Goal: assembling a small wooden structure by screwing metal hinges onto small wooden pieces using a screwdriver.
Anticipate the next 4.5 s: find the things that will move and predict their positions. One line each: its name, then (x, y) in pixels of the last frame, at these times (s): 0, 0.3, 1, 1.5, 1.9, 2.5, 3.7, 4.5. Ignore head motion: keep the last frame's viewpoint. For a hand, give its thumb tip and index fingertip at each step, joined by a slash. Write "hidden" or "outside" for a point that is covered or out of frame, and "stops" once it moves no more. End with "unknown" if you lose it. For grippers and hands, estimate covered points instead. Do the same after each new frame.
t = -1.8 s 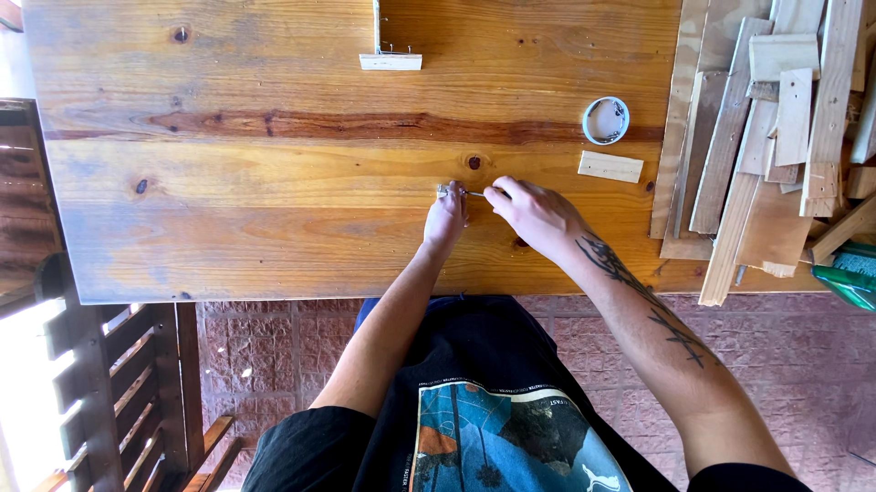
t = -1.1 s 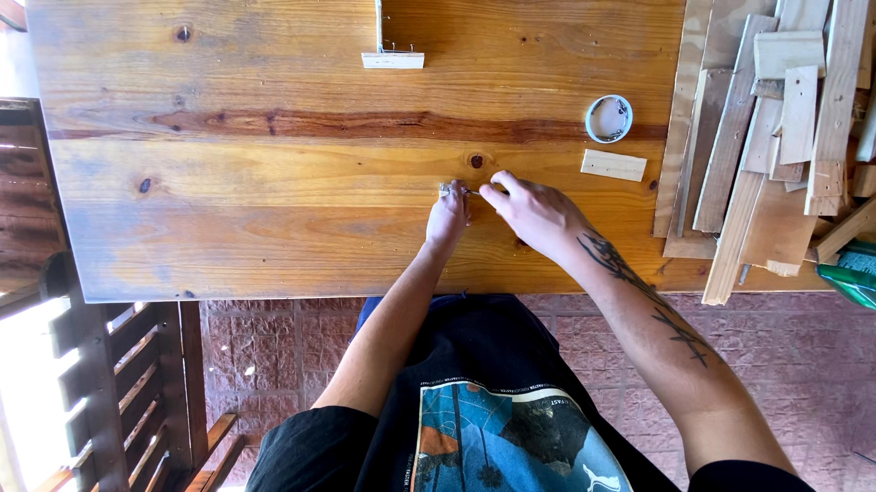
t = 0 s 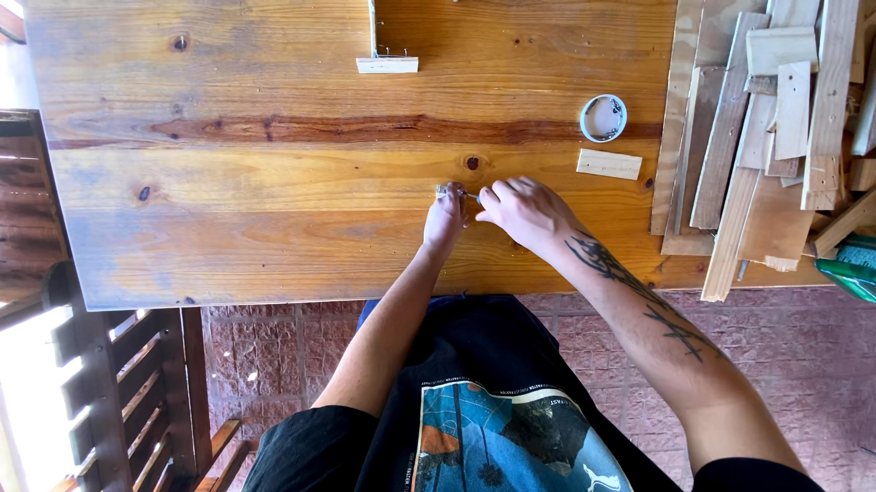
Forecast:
screwdriver with black and green handle: (478, 197) (482, 195) (479, 196) (482, 193) (478, 193) (474, 192) (531, 190) (536, 217)
left hand: (468, 201)/(463, 189) (461, 196)/(461, 185) (461, 196)/(460, 189) (460, 197)/(462, 190) (460, 197)/(458, 191) (460, 198)/(461, 195) (459, 205)/(455, 182) (448, 223)/(444, 179)
right hand: (480, 215)/(488, 196) (485, 208)/(484, 198) (489, 209)/(494, 205) (497, 199)/(493, 198) (501, 197)/(504, 199) (495, 199)/(499, 199) (545, 210)/(557, 212) (552, 223)/(575, 218)

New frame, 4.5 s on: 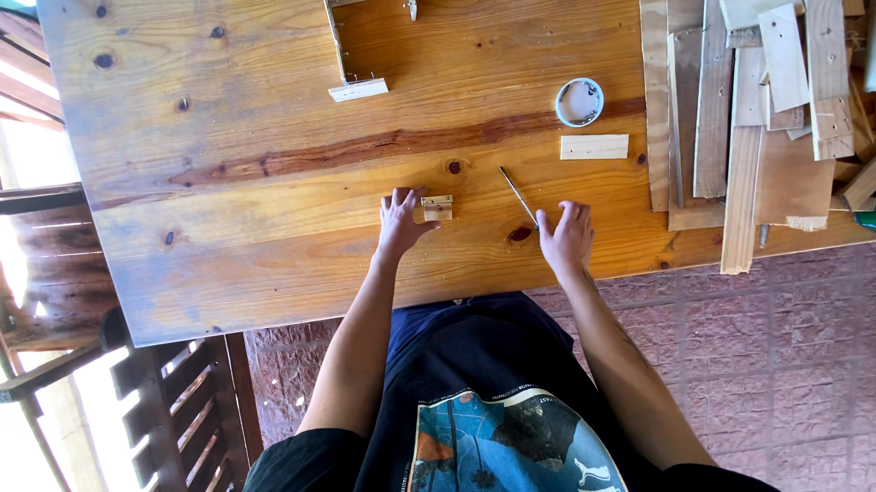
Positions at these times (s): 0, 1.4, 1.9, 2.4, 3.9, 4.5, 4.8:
left hand: (437, 228)/(426, 186) (428, 256)/(406, 223) (428, 258)/(406, 226) (425, 255)/(404, 226) (423, 250)/(404, 215) (427, 219)/(424, 194) (426, 216)/(427, 202)
right hand: (539, 213)/(562, 205) (586, 111)/(586, 113) (581, 110)/(583, 119) (578, 110)/(578, 119) (551, 111)/(555, 116) (440, 204)/(438, 202) (439, 206)/(433, 205)

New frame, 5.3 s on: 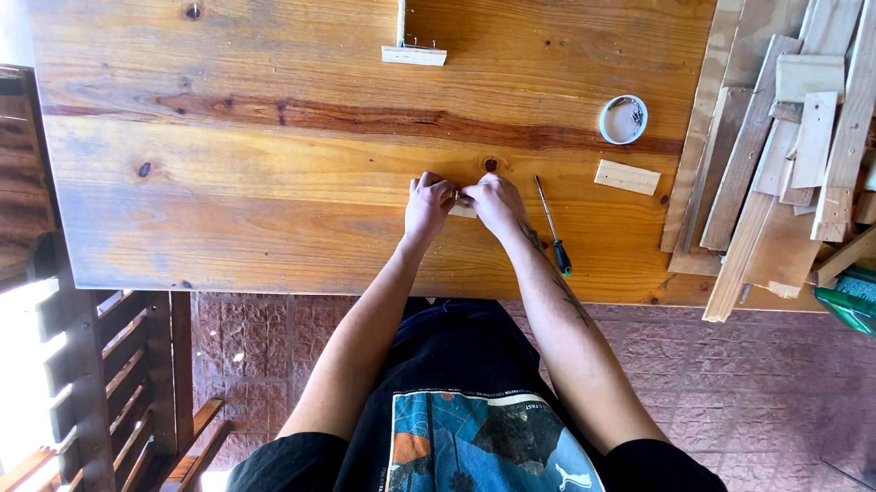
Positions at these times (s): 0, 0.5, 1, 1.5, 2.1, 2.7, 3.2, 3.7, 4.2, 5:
screwdriver with black and green handle: (553, 228) (553, 228) (553, 228) (553, 228) (551, 228) (514, 223) (510, 222) (509, 225) (505, 220) hidden
right hand: (466, 202)/(465, 201) (464, 194)/(462, 202) (464, 196)/(460, 191) (463, 198)/(468, 185) (548, 244)/(574, 235) (528, 234)/(525, 226) (523, 232)/(522, 224) (519, 237)/(525, 230) (517, 233)/(523, 231) (502, 204)/(496, 210)

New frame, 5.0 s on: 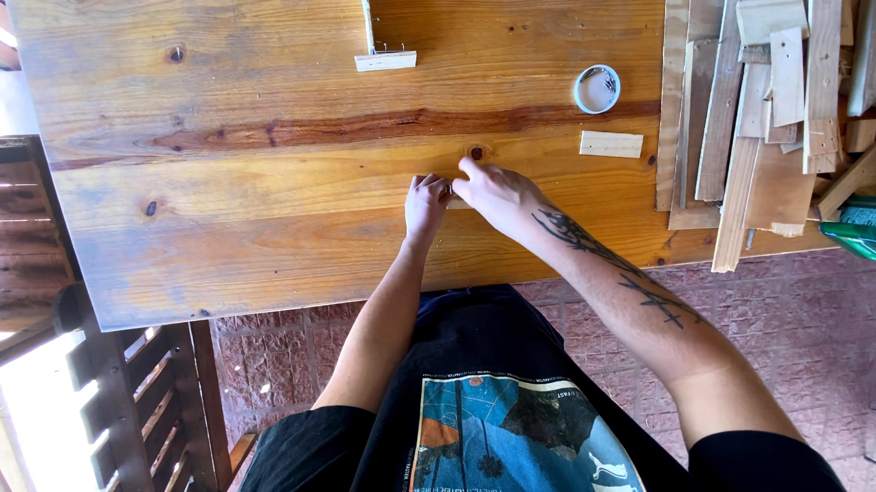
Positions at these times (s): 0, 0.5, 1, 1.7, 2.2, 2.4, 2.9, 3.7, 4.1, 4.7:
right hand: (487, 190)/(483, 198) (478, 184)/(474, 188) (484, 186)/(478, 186) (467, 181)/(472, 184) (478, 180)/(477, 180) (465, 184)/(456, 173) (459, 197)/(469, 190) (461, 189)/(465, 185) (473, 179)/(467, 181) (476, 183)/(472, 185)

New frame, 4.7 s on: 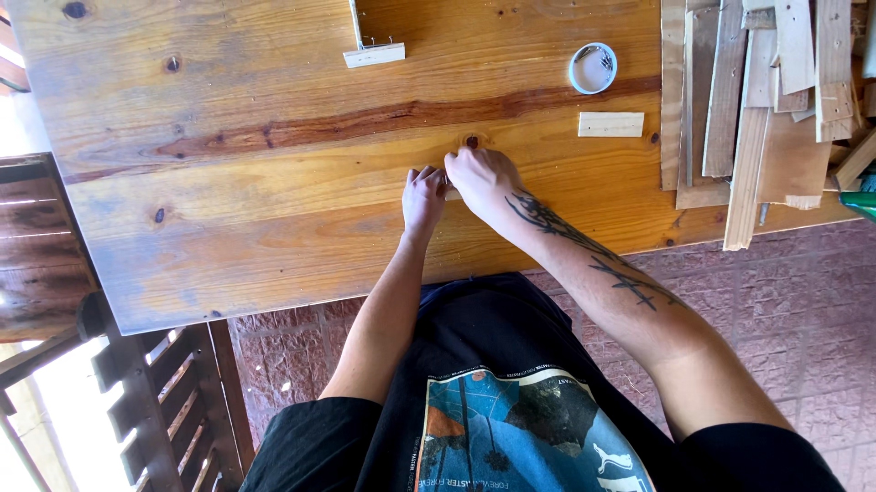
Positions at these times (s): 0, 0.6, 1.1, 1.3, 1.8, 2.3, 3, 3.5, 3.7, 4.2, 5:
screwdriver with black and green handle: hidden (506, 186) (542, 207) stops
small wooden piece with metal hinge: (452, 191) (450, 188) (455, 203) (451, 217) (439, 238) (409, 241) (419, 240) (429, 199) (424, 196) (422, 201) (415, 200)
flat rectangular wooden slat: (610, 124) (610, 124) (610, 124) (610, 124) (580, 134) (459, 189) (453, 184) (453, 184) (453, 184) (442, 188) (438, 190)
left hand: (448, 187)/(447, 179) (442, 185)/(443, 179) (456, 201)/(454, 196) (458, 213)/(461, 209) (445, 234)/(449, 224) (414, 237)/(414, 226) (426, 231)/(432, 229) (421, 224)/(416, 176) (434, 217)/(421, 170) (423, 215)/(415, 179) (418, 214)/(409, 179)
right hand: (467, 174)/(463, 176) (518, 198)/(531, 199) (540, 224)/(553, 222) (579, 180)/(594, 173) (579, 148)/(588, 124) (470, 195)/(462, 176) (441, 227)/(437, 216) (454, 195)/(451, 199) (450, 191)/(448, 195) (455, 206)/(452, 189) (445, 200)/(445, 192)

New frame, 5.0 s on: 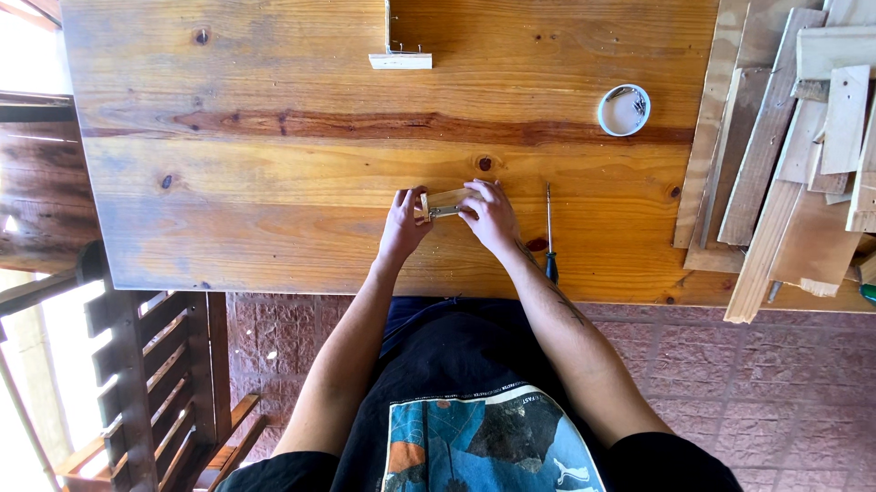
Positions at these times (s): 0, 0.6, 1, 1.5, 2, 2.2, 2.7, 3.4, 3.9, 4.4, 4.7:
small wooden piece with metal hinge: (428, 206) (431, 202) (432, 193) stops
left hand: (428, 222)/(425, 185) (432, 214)/(420, 215) (447, 236)/(445, 210) (446, 237)/(446, 204) (446, 238)/(446, 204) (447, 238)/(447, 204) (448, 238)/(448, 203) (449, 238)/(450, 202) (446, 234)/(451, 201) stops
right hand: (459, 212)/(460, 204) (459, 210)/(462, 203) (459, 210)/(462, 202) (461, 208)/(464, 202) (461, 209)/(464, 203) (461, 209)/(465, 203) (462, 209)/(466, 203) (462, 209)/(466, 202) (462, 210)/(462, 200) (583, 133)/(584, 131) (646, 107)/(644, 105)

